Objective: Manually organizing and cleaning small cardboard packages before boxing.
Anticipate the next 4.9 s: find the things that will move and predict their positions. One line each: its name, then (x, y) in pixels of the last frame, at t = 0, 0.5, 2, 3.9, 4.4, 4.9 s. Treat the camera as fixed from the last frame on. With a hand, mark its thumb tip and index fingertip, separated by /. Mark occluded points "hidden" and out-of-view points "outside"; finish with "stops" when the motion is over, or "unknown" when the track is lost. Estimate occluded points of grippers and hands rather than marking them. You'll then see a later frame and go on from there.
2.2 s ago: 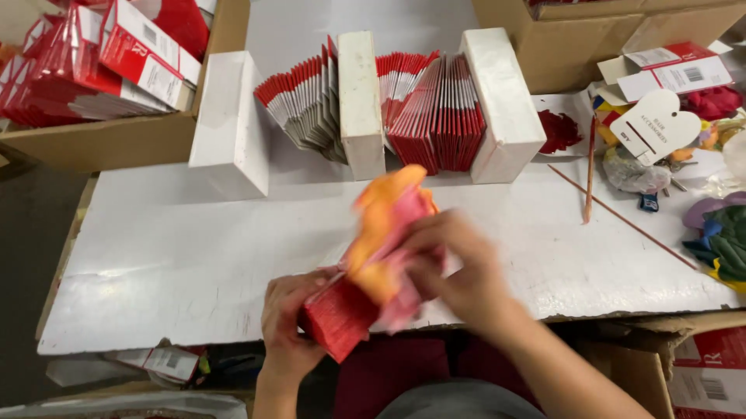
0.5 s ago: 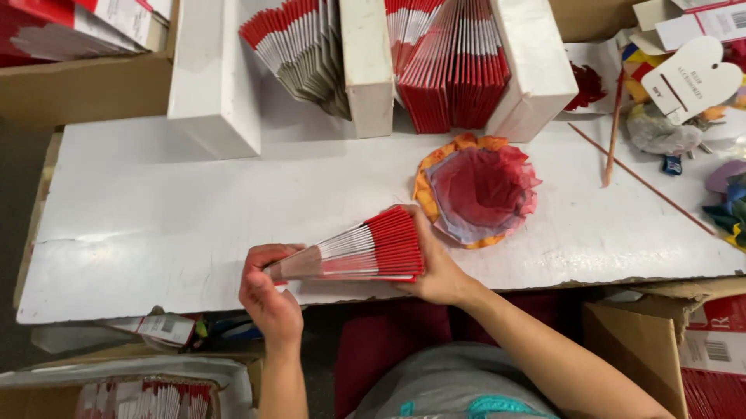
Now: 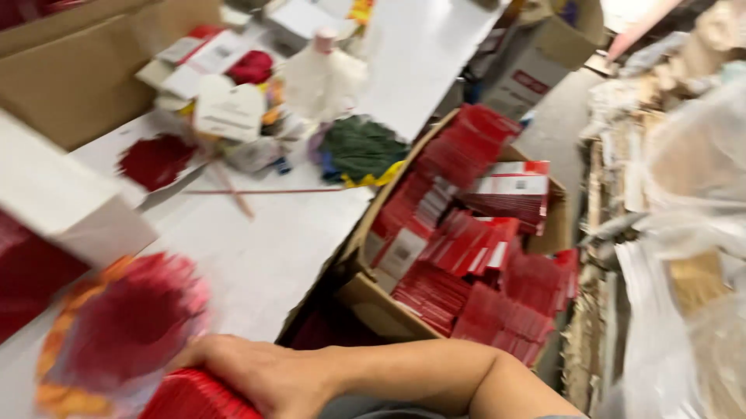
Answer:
stack of flat red and white cartons: (198, 398) (435, 194) (393, 203) (419, 207) stops
right hand: outside/(198, 370) (438, 217)/(456, 152) (364, 242)/(393, 165) unknown

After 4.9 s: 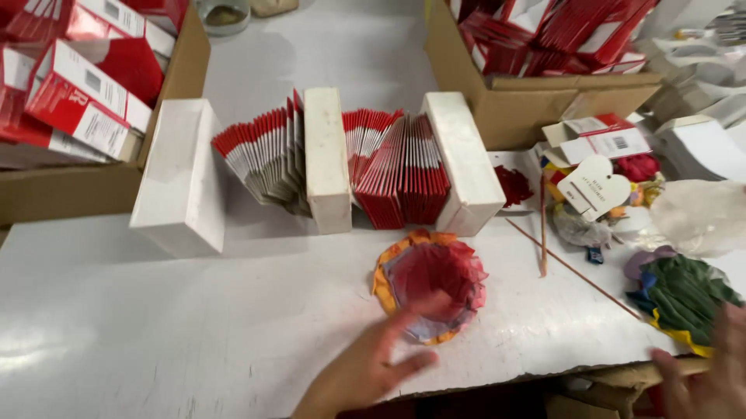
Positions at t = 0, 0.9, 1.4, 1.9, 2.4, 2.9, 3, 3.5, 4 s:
stack of flat red and white cartons: (403, 175) (383, 165) (379, 166) (307, 236) (247, 349) (251, 361) (258, 356) (264, 359) (246, 387)
left hand: (446, 371)/(452, 317) (399, 241)/(358, 212) (406, 244)/(360, 214) (366, 308)/(291, 290) (252, 398)/(182, 330) (282, 390)/(189, 353) (289, 387)/(211, 338) (293, 382)/(209, 335) (284, 408)/(253, 343)

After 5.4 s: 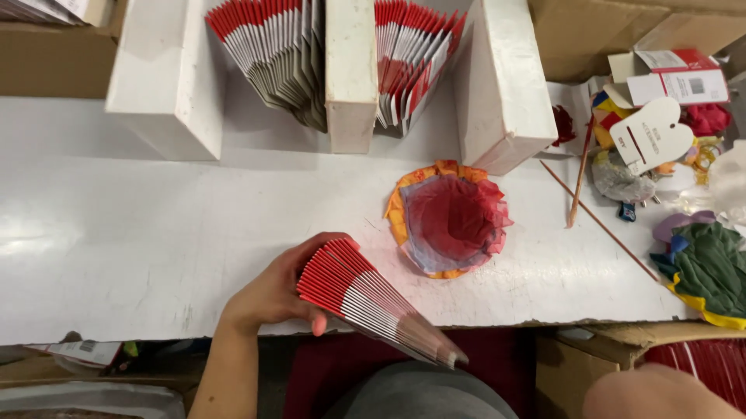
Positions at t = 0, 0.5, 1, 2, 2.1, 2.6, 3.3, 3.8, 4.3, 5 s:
orange and pink stained cloth: (448, 218) (434, 246) (404, 252) (429, 248) (414, 278) (470, 234) (450, 236) (414, 263) (389, 297) (438, 305)
stack of flat red and white cartons: (367, 297) (394, 329) (403, 359) (403, 338) (408, 357) (401, 331) (406, 337) (410, 353) (403, 375) (429, 386)
left hand: (325, 333)/(349, 243) (340, 321)/(418, 270) (374, 237)/(403, 257) (359, 234)/(411, 264) (366, 233)/(410, 257) (355, 234)/(424, 272) (363, 235)/(408, 261) (363, 233)/(406, 250) (416, 253)/(434, 254) (554, 326)/(557, 335)

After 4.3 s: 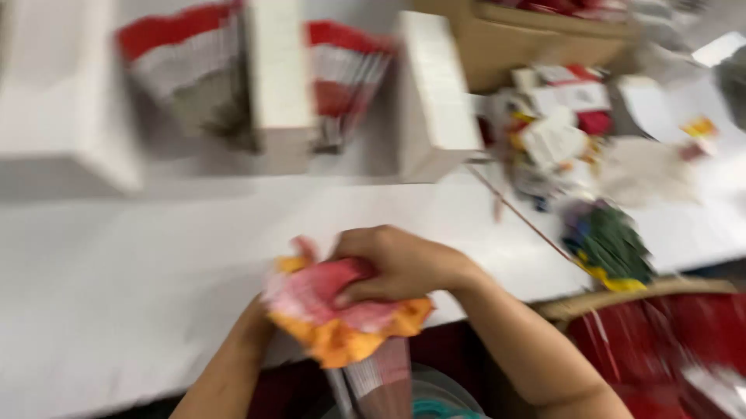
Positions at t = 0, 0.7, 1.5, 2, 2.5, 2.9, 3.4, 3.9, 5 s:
orange and pink stained cloth: (340, 305) (379, 304) (421, 303) (408, 228) (390, 307) (459, 293) (405, 306) (458, 278) (446, 238)
stack of flat red and white cartons: (375, 378) (401, 383) (437, 390) (385, 363) (364, 315) (377, 314) (366, 293) (384, 306) (316, 321)
left hand: (368, 256)/(386, 254) (503, 299)/(509, 306) (458, 280)/(447, 254) (287, 296)/(373, 253) (368, 329)/(357, 253) (387, 330)/(356, 257) (393, 295)/(370, 248) (395, 297)/(370, 239) (338, 346)/(275, 248)
right hand: (346, 304)/(336, 269) (401, 230)/(394, 221) (429, 284)/(425, 262) (430, 213)/(407, 213) (418, 291)/(394, 248) (472, 297)/(439, 247) (408, 315)/(404, 295) (454, 272)/(439, 236) (452, 268)/(474, 201)

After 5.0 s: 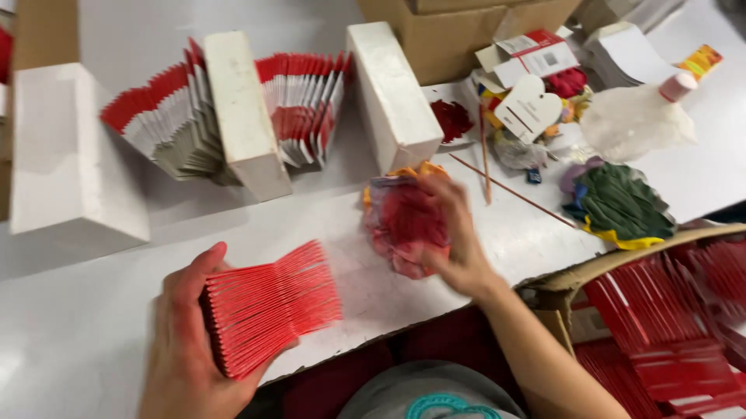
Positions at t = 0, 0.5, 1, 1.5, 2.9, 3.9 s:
orange and pink stained cloth: (408, 219) (407, 228) (331, 282) (307, 286) (336, 264) (366, 246)
stack of flat red and white cartons: (270, 308) (249, 296) (270, 313) (253, 325) (240, 290) (282, 284)
left hand: (298, 331)/(223, 243) (288, 295)/(277, 247) (302, 309)/(271, 280) (318, 301)/(286, 276) (316, 276)/(308, 241) (319, 286)/(305, 225)
right hand: (417, 249)/(431, 180) (429, 222)/(427, 217) (328, 302)/(326, 272) (324, 279)/(329, 267) (354, 255)/(345, 240) (362, 255)/(351, 243)

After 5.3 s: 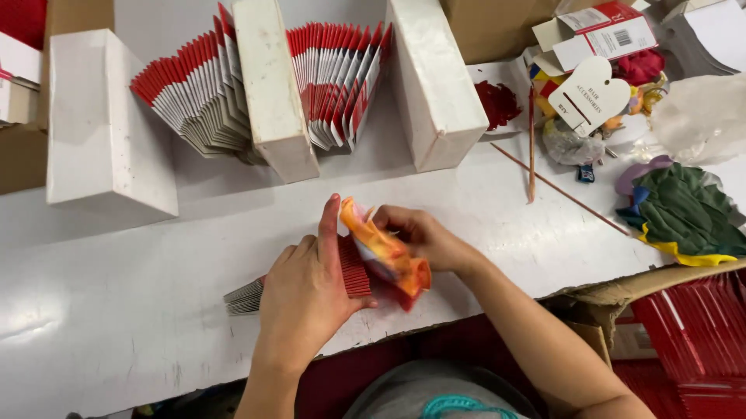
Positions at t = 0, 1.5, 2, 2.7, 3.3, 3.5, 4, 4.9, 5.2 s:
orange and pink stained cloth: (385, 253) outside (314, 345) outside (333, 410) (332, 363) (355, 318) (372, 306) (348, 359)
stack of flat red and white cartons: (315, 277) (263, 325) outside (412, 413) outside outside (373, 405) (355, 412) (371, 416)
left hand: (384, 305)/(331, 194) outside/(274, 291) outside/(337, 365) (308, 336)/(326, 290) outside/(352, 340) outside/(347, 334) outside/(358, 332) outside/(342, 336) outside/(310, 284)
right hand: (379, 259)/(377, 237) (310, 404)/(292, 381) (323, 339)/(309, 330) (314, 414)/(292, 385) (346, 383)/(329, 369) (350, 355)/(322, 341) (354, 313)/(330, 316) (344, 307)/(321, 328) (334, 334)/(331, 329)

